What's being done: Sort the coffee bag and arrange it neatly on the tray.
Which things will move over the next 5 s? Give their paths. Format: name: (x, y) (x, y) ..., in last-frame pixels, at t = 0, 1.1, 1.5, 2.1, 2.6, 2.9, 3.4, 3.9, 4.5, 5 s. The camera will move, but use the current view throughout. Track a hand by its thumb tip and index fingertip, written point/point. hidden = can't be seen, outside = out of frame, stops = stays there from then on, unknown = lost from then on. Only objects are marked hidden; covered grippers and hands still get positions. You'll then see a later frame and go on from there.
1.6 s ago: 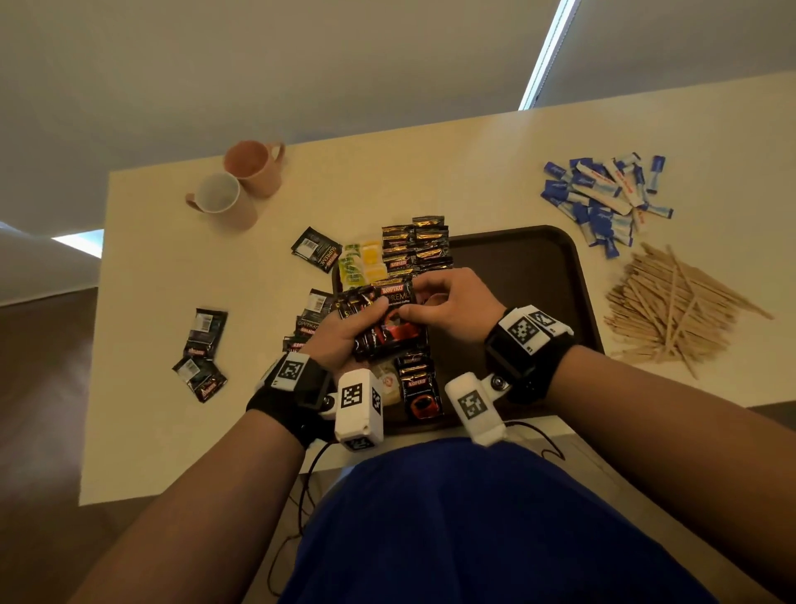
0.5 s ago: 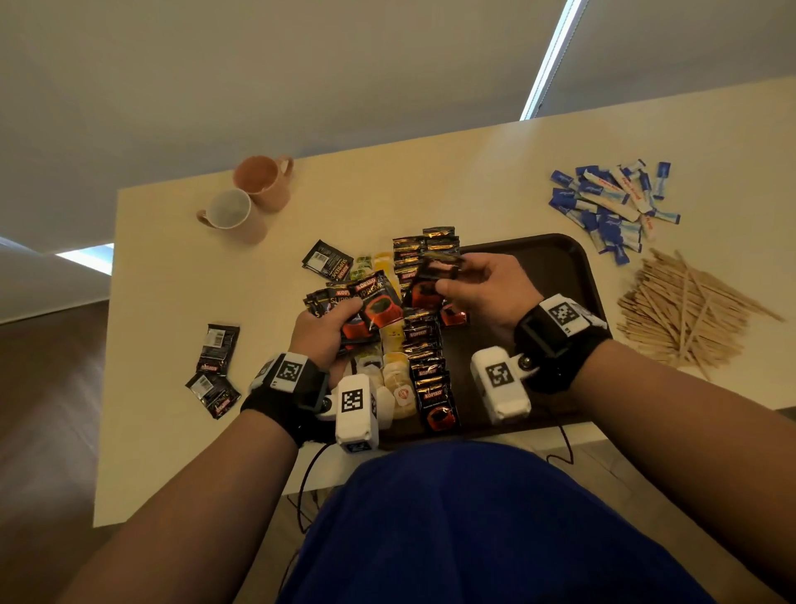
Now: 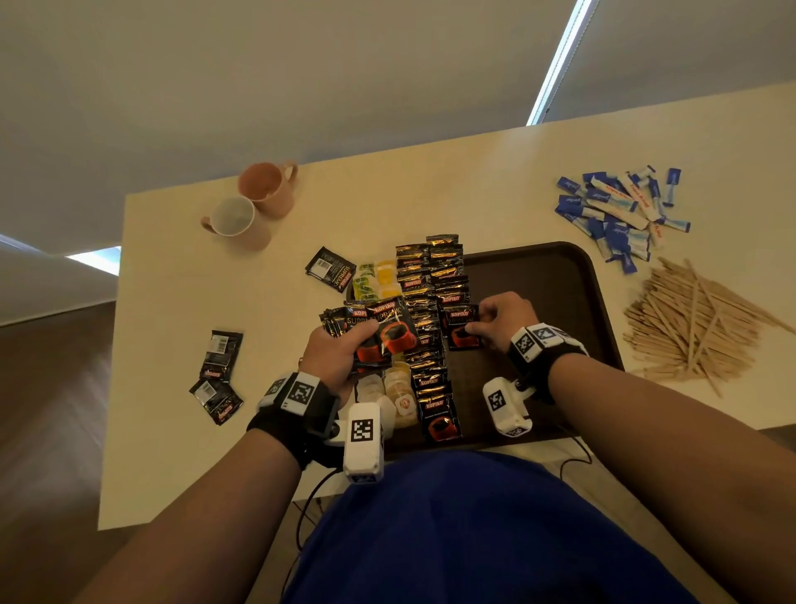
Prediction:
bunch of black coffee sachets: (371, 331) (379, 325) (390, 327) (380, 316) (377, 320) (377, 321) (389, 330) (395, 342) (390, 351) (391, 348)
black coffee sachet: (394, 326) (416, 326) (436, 328) (477, 341) (458, 330) (459, 334) (464, 341) hidden hidden hidden
black coffee sachet: hidden hidden hidden hidden hidden hidden (421, 320) (480, 327) (461, 338) (459, 341)
left hand: (378, 324)/(374, 329) (406, 314)/(390, 323) (421, 327)/(409, 311) (395, 327)/(386, 311) (392, 333)/(382, 317) (394, 332)/(383, 317) (421, 327)/(403, 308) (402, 352)/(395, 340) (398, 360)/(387, 345) (399, 357)/(392, 341)
right hand: (465, 328)/(478, 330) (450, 300)/(450, 315) (439, 324)/(445, 315) (486, 339)/(488, 330) (465, 326)/(473, 327) (467, 328)/(478, 328) (435, 312)/(438, 316) (486, 332)/(489, 325) (470, 338)/(482, 345) (467, 341)/(478, 339)

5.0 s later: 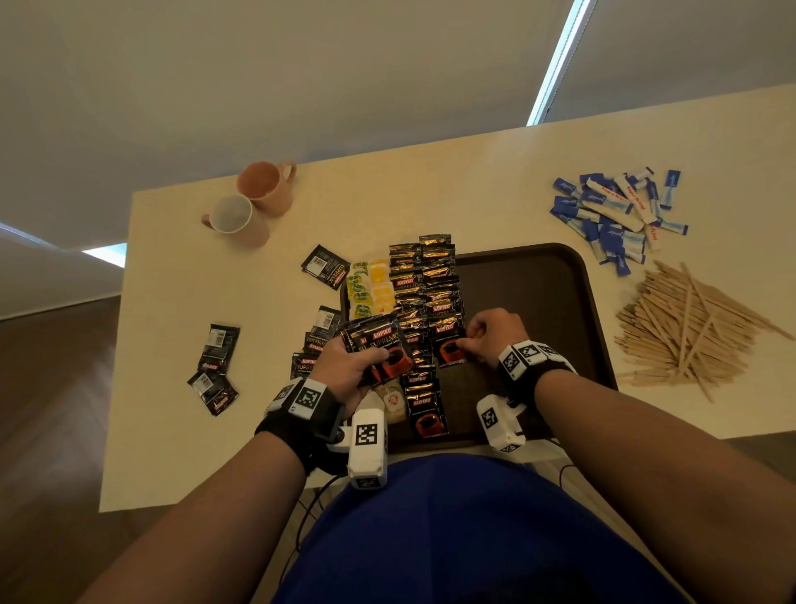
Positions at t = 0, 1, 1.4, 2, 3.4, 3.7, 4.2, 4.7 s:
bunch of black coffee sachets: (378, 345) (389, 345) (387, 350) (385, 353) (388, 356) (391, 357) (401, 350) (388, 357)
black coffee sachet: hidden (459, 333) (458, 356) (450, 349) hidden hidden hidden hidden
black coffee sachet: hidden hidden hidden hidden hidden hidden (414, 347) (469, 362)
left hand: (386, 354)/(380, 338) (396, 355)/(397, 328) (395, 360)/(391, 336) (394, 362)/(386, 341) (395, 370)/(397, 338) (398, 372)/(394, 346) (419, 366)/(410, 344) (388, 355)/(391, 347)
right hand: (457, 340)/(467, 338) (468, 329)/(470, 329) (465, 351)/(471, 349) (455, 345)/(468, 348) (458, 350)/(466, 353) (461, 349)/(471, 353) (421, 347)/(428, 339) (475, 359)/(481, 353)

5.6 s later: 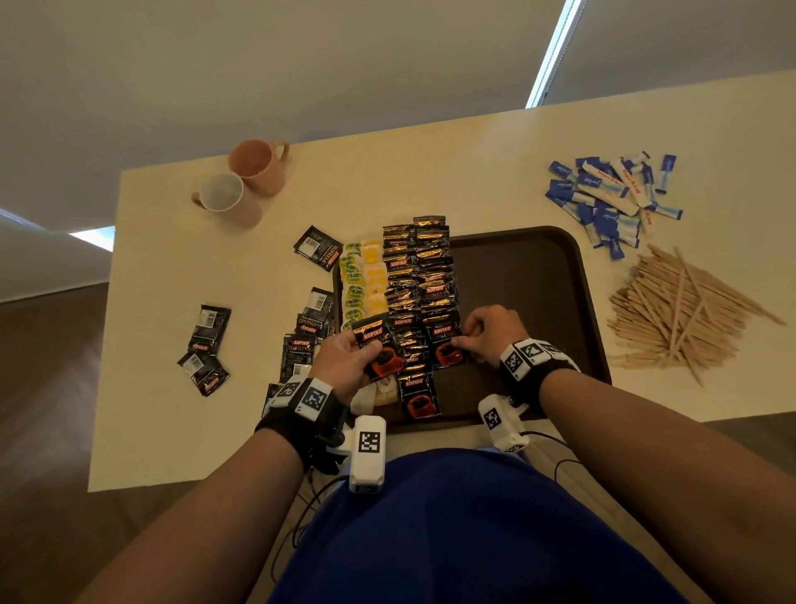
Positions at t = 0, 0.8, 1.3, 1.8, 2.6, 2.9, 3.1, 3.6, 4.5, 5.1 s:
black coffee sachet: hidden (428, 338) (450, 357) (447, 356) (432, 357) hidden hidden hidden hidden hidden
bunch of black coffee sachets: (297, 352) (297, 352) (297, 352) (297, 352) (282, 345) (280, 330) (282, 328) (290, 321) (191, 284) (200, 301)
left hand: (377, 343)/(379, 334) (412, 342)/(404, 329) (334, 356)/(328, 347) (303, 428)/(267, 369) (312, 359)/(324, 299) (316, 347)/(310, 298) (315, 377)/(317, 292) (317, 358)/(318, 310) (258, 289)/(260, 274) (191, 366)/(187, 347)
right hand: (452, 339)/(465, 337) (441, 336)/(446, 338) (459, 351)/(464, 351) (458, 352)/(469, 351) (408, 317)/(427, 333) (386, 313)/(406, 331) (382, 311)/(401, 327) (365, 307)/(384, 323) (277, 294)/(285, 289) (276, 310)/(289, 309)

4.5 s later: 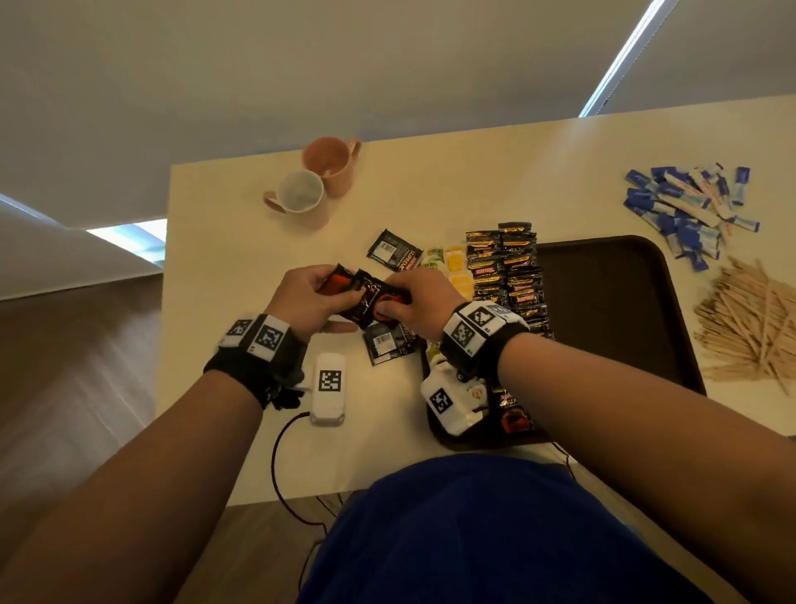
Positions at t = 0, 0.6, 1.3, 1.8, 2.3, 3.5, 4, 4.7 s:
bunch of black coffee sachets: (363, 296) (334, 314) (329, 310) (335, 312) (337, 304) (352, 285) (387, 289) (384, 285)
black coffee sachet: (273, 381) (278, 382) (302, 381) (366, 346) (375, 340) hidden hidden hidden
black coffee sachet: (281, 331) (281, 331) (281, 331) (281, 331) (281, 331) (281, 331) (286, 328) (322, 298)
left hand: (359, 297)/(359, 281) (265, 378)/(259, 357) (291, 373)/(283, 374) (354, 336)/(338, 303) (360, 322)/(339, 302) (371, 323)/(357, 313) (297, 337)/(268, 329) (327, 319)/(318, 309)
right hand: (376, 303)/(380, 297) (369, 320)/(377, 318) (363, 323)/(370, 320) (370, 315)/(366, 314) (362, 312)/(366, 319) (384, 286)/(375, 282) (396, 297)/(395, 293) (390, 294)/(394, 290)

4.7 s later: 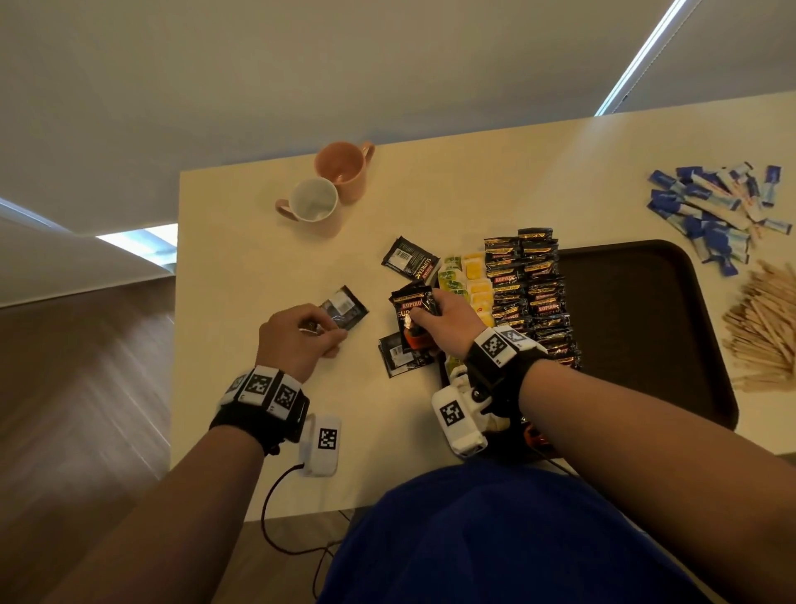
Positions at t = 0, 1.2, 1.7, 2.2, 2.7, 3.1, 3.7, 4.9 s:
bunch of black coffee sachets: (415, 313) (371, 305) (321, 310) (321, 321) (341, 321) (347, 327) (341, 317) (334, 305)
black coffee sachet: (340, 311) (379, 333) (331, 321) hidden hidden hidden hidden hidden
black coffee sachet: (410, 260) (410, 260) (402, 259) (391, 259) (352, 305) (363, 301) (362, 331) hidden
left hand: (344, 332)/(335, 323) (380, 298)/(382, 296) (327, 300)/(331, 299) (331, 296)/(338, 305) (316, 270)/(370, 302) (320, 272)/(373, 307) (340, 276)/(372, 303) (360, 310)/(362, 292)
right hand: (409, 306)/(412, 300) (371, 310)/(369, 298) (410, 247)/(412, 247) (401, 267)/(404, 254) (358, 302)/(347, 296) (365, 296)/(355, 290) (379, 336)/(353, 317) (390, 323)/(366, 249)

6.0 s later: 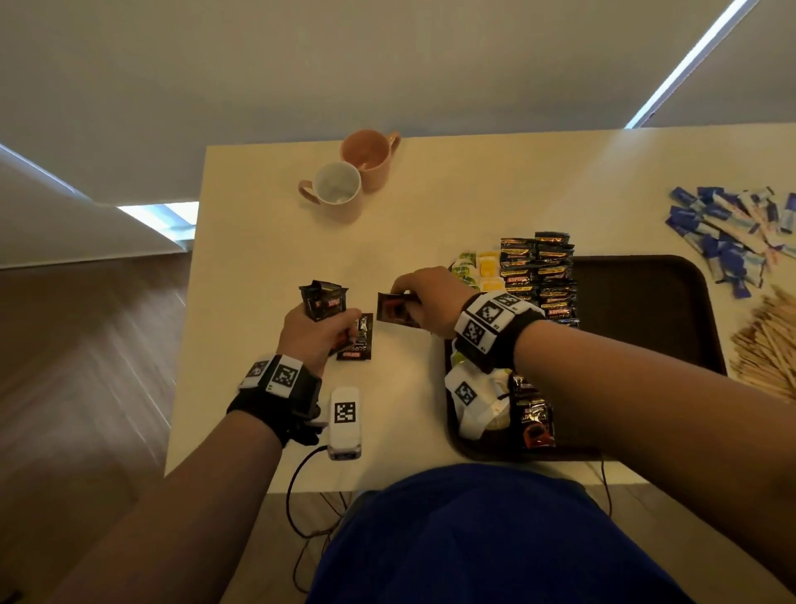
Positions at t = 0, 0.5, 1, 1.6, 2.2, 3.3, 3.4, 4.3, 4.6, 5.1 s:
bunch of black coffee sachets: (325, 306) (321, 303) (312, 321) (303, 332) (381, 311) (494, 386) (490, 385) (474, 387) (483, 392) (507, 383)
black coffee sachet: (398, 309) (378, 306) (326, 326) (318, 335) (394, 315) (506, 389) (502, 389) (487, 390) (496, 393) (536, 386)
black coffee sachet: (357, 338) (357, 338) (357, 338) (344, 343) (527, 300) (576, 396) (579, 396) hidden hidden hidden
left hand: (359, 316)/(351, 312) (349, 315)/(346, 299) (330, 320)/(337, 316) (320, 327)/(330, 326) (401, 308)/(407, 304) (516, 386)/(513, 378) (516, 385)/(507, 375) (503, 385)/(482, 371) (508, 388)/(498, 376) (546, 381)/(519, 365)
right hand: (407, 300)/(393, 294) (373, 299)/(380, 276) (348, 293)/(348, 283) (364, 355)/(350, 344) (542, 288)/(537, 290) (581, 396)/(598, 403) (568, 416)/(588, 418) (529, 409)/(527, 405) (530, 416)/(533, 410) (550, 392)/(552, 388)

